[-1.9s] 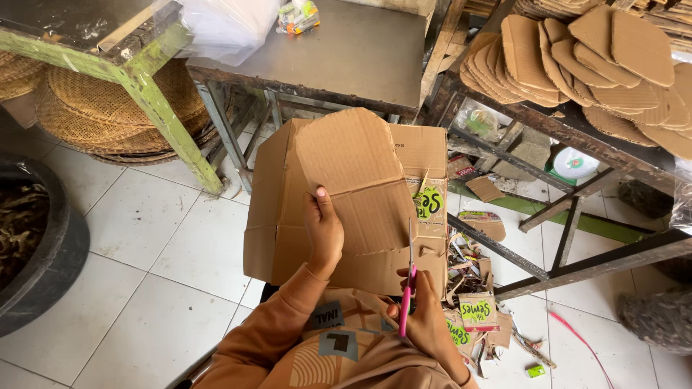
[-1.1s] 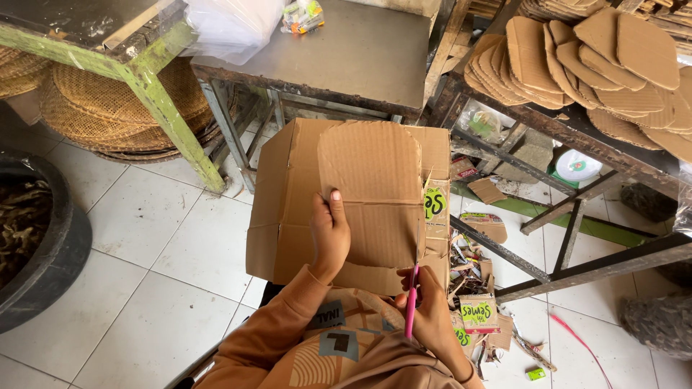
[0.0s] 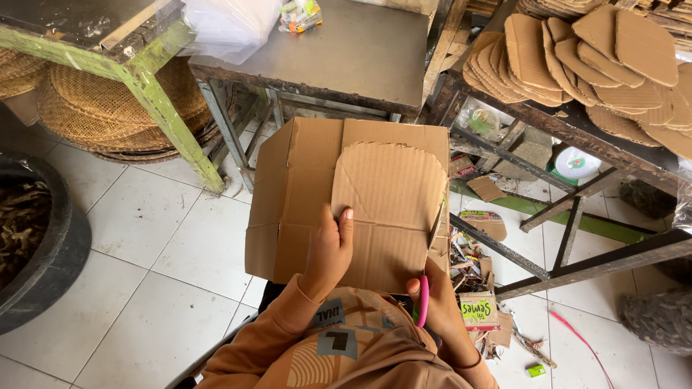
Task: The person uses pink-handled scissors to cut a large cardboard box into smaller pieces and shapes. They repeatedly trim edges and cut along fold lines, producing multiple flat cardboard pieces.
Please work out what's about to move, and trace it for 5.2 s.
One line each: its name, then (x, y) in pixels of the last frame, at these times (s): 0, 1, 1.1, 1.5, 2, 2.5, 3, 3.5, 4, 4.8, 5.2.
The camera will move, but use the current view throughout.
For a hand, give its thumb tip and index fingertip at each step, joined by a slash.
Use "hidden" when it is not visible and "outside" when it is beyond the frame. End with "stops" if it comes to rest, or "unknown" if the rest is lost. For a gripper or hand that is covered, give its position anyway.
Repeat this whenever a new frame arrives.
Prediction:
pink-handled scissors: (425, 281) (444, 272) (443, 269) (446, 268) (449, 270) (454, 274) (454, 276) (454, 276) (453, 277) (452, 270) (438, 261)
small rounded cardboard piece: (389, 218) (405, 232) (403, 231) (396, 235) (386, 233) (377, 234) (374, 242) (373, 252) (367, 257) (372, 204) (384, 177)
left hand: (351, 212)/(341, 223) (369, 230)/(354, 233) (368, 230)/(354, 233) (364, 227)/(347, 230) (360, 219)/(346, 214) (359, 214)/(341, 204) (360, 223)/(341, 212) (363, 234)/(347, 221) (364, 238)/(347, 224) (288, 190)/(353, 180) (397, 226)/(400, 219)
right hand: (411, 283)/(408, 264) (433, 277)/(431, 279) (433, 272)/(430, 286) (440, 281)/(428, 278) (437, 283)/(430, 278) (432, 288)/(444, 284) (432, 286)/(449, 288) (431, 291)/(457, 289) (434, 295)/(456, 292) (435, 270)/(438, 280) (428, 266)/(416, 269)

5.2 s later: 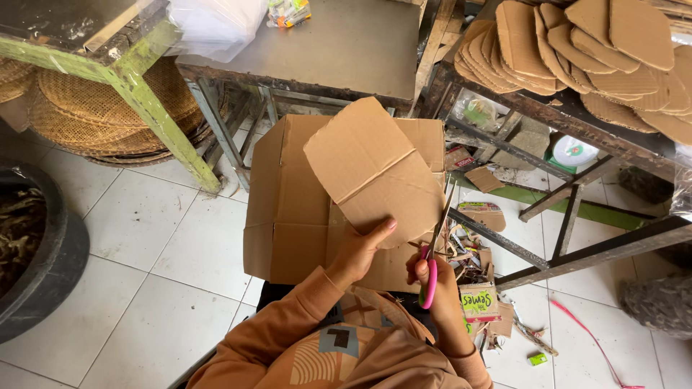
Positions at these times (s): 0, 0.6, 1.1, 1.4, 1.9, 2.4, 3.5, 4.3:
pink-handled scissors: (431, 257) (434, 266) (432, 279) (436, 272) (446, 275) (451, 274) (460, 252) (470, 249)
small rounded cardboard piece: (374, 175) (368, 180) (381, 195) (380, 192) (392, 202) (399, 215) (409, 236) (394, 238)
left hand: (390, 224)/(392, 216) (375, 237)/(373, 221) (373, 251)/(373, 221) (374, 251)/(375, 223) (382, 264)/(383, 227) (382, 275)/(384, 246) (389, 290)/(397, 256) (355, 285)/(367, 261)
right hand: (422, 264)/(410, 266) (426, 284)/(417, 270) (421, 290)/(414, 271) (420, 280)/(418, 280) (429, 276)/(426, 279) (440, 276)/(431, 278) (455, 254)/(444, 260) (449, 266)/(455, 260)

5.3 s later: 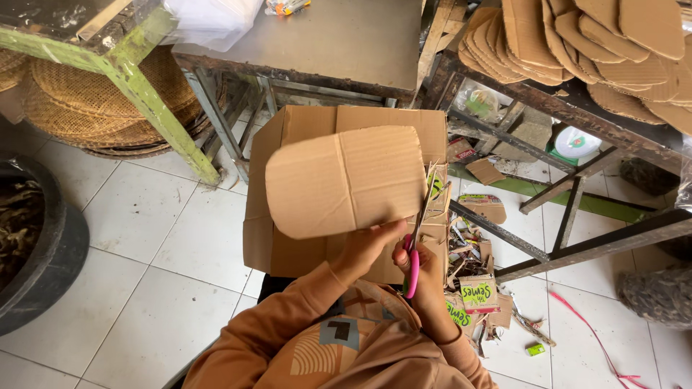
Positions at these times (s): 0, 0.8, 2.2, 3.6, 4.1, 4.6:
pink-handled scissors: (413, 244) (428, 259) (448, 247) (477, 256) (481, 256) (507, 236)
small rounded cardboard piece: (346, 180) (365, 190) (376, 201) (412, 175) (420, 174) (438, 197)
left hand: (399, 225)/(406, 222) (408, 238)/(414, 240) (404, 253)/(405, 246) (408, 242)/(413, 216) (411, 241)/(416, 214) (429, 262)/(428, 245)
right hand: (398, 252)/(397, 258) (419, 273)/(410, 252) (440, 258)/(434, 255) (449, 285)/(466, 259) (458, 269)/(471, 270) (473, 247)/(475, 237)

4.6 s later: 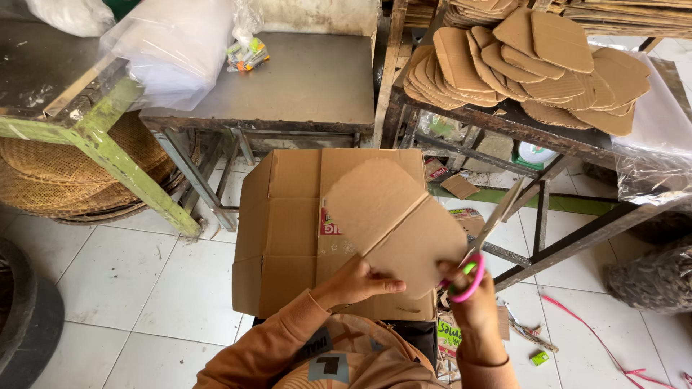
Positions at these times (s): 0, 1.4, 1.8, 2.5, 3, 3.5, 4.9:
pink-handled scissors: (476, 251) (452, 293) (430, 294) (521, 304) (576, 314) (451, 283) (376, 301)
small rounded cardboard piece: (396, 227) (530, 50) stops
large flattened cardboard box: (314, 232) (326, 235) (309, 233) (333, 215) (328, 217) (282, 233) (251, 246)
left hand: (405, 287)/(403, 270) (331, 257)/(309, 237) (329, 254)/(325, 239) (373, 269)/(367, 233) (368, 280)/(351, 231) (344, 284)/(320, 238) (320, 279)/(325, 255)
right hand: (445, 266)/(448, 256) (436, 289)/(444, 283) (415, 293)/(425, 285) (497, 299)/(493, 298) (550, 308)/(547, 305) (410, 296)/(418, 277) (376, 313)/(364, 325)

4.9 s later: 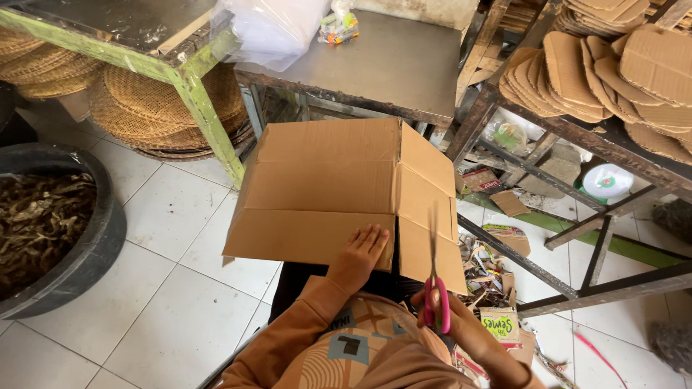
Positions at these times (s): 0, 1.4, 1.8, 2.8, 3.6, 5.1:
pink-handled scissors: (435, 281) (418, 269) (420, 279) (428, 269) (409, 242) (398, 244)
large flattened cardboard box: (346, 197) (377, 204) (372, 204) (355, 217) (349, 221) (305, 206)
left hand: (374, 251)/(385, 229) (379, 264)/(397, 238) (381, 269)/(399, 244) (385, 285)/(405, 255) (378, 285)/(394, 255) (432, 135)/(428, 133)
right hand: (436, 291)/(416, 301) (413, 260)/(407, 284) (412, 274)/(409, 285) (419, 264)/(417, 278) (404, 240)/(406, 254) (394, 244)/(384, 254)

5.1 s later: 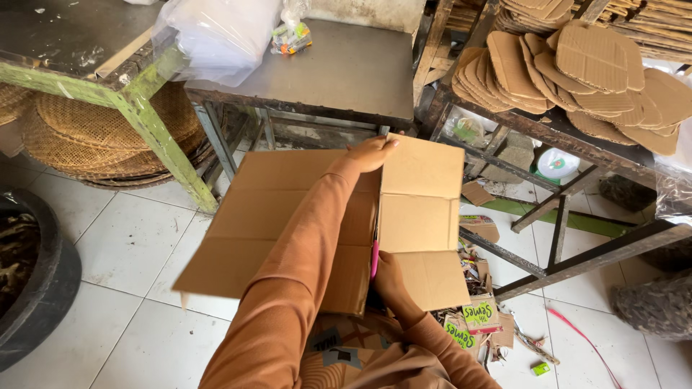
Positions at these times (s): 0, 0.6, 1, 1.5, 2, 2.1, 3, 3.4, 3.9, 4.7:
pink-handled scissors: (375, 251) (397, 267) (357, 267) (471, 245) (670, 170) (632, 137) (353, 233) (472, 262) (423, 267) (374, 293)
large flattened cardboard box: (276, 225) (260, 208) (260, 208) (357, 223) (439, 200) (435, 202) (332, 209) (358, 244) stops
rectangular cardboard panel: (422, 221) (427, 197) (442, 169) (201, 186) (206, 292) (212, 282) (250, 239) (351, 229) (288, 178) (260, 179)
left hand: (397, 140)/(393, 138) (373, 128)/(379, 123) (330, 152)/(352, 141) (187, 163)/(193, 149) (133, 220)/(143, 203) (132, 223)/(142, 207) (158, 205)/(183, 205) (299, 205)/(296, 200) (282, 222)/(291, 209) (286, 229)/(283, 218)
right hand: (371, 251)/(362, 263) (387, 270)/(379, 293) (339, 277)/(342, 275) (453, 244)/(456, 233) (638, 191)/(647, 161) (578, 179)/(588, 145) (344, 234)/(342, 228) (458, 261)/(449, 263) (405, 268)/(408, 258) (367, 309)/(364, 302)

